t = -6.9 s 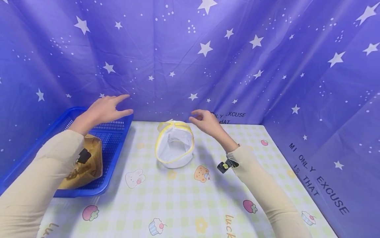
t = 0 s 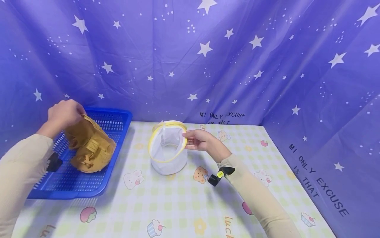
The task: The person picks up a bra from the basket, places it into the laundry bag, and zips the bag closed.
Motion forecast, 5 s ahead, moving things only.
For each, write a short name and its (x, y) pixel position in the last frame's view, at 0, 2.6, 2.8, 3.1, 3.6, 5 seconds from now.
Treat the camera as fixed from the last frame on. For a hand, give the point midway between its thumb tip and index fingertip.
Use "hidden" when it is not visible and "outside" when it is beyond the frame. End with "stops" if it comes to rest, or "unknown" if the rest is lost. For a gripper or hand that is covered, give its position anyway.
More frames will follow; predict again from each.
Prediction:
mustard yellow bra: (91, 145) hidden (96, 89) (104, 87) (121, 86) (152, 86)

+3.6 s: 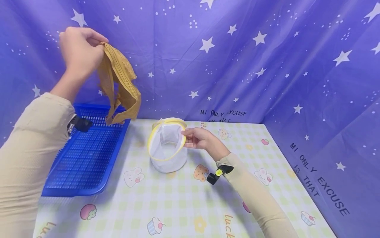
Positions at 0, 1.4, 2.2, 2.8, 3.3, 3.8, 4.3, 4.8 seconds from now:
mustard yellow bra: (121, 83) (153, 83) (165, 86) (168, 90) (173, 94) (174, 95) (173, 96) (171, 104)
white mesh laundry bag with yellow trim: (168, 146) (168, 147) (167, 149) (167, 150) (167, 152) stops
left hand: (106, 38) (146, 37) (160, 40) (164, 45) (169, 51) (171, 51) (169, 53) (170, 67)

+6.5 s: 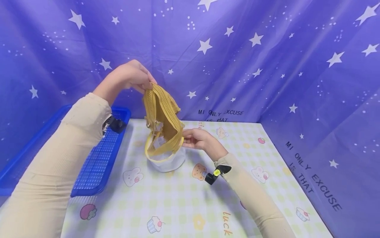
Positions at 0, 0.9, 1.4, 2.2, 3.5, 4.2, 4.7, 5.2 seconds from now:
mustard yellow bra: (164, 119) (167, 120) (163, 128) (165, 120) (173, 123) (169, 125) (166, 128) (167, 129)
left hand: (158, 86) (163, 91) (162, 99) (159, 88) (176, 93) (171, 95) (163, 101) (163, 101)

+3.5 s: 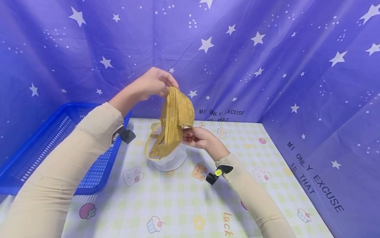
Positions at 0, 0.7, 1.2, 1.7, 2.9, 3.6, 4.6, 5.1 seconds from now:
mustard yellow bra: (173, 122) (170, 124) (167, 127) (167, 128) (168, 129) (166, 133) stops
left hand: (177, 92) (171, 94) (164, 100) (164, 100) (168, 112) (163, 115) (161, 116) (167, 116)

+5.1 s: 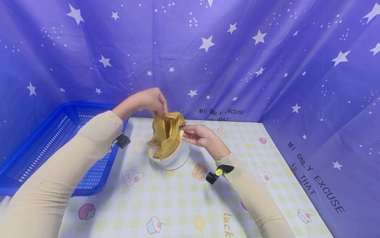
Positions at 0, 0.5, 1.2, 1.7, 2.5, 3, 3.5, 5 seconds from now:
mustard yellow bra: (167, 134) (167, 135) (170, 121) (170, 126) (171, 128) (168, 129) (166, 130) (171, 140)
white mesh laundry bag with yellow trim: (172, 159) (173, 158) (169, 150) (172, 153) (172, 151) (172, 152) (172, 152) (175, 155)
left hand: (166, 116) (164, 120) (174, 103) (174, 106) (175, 114) (172, 118) (167, 114) (171, 128)

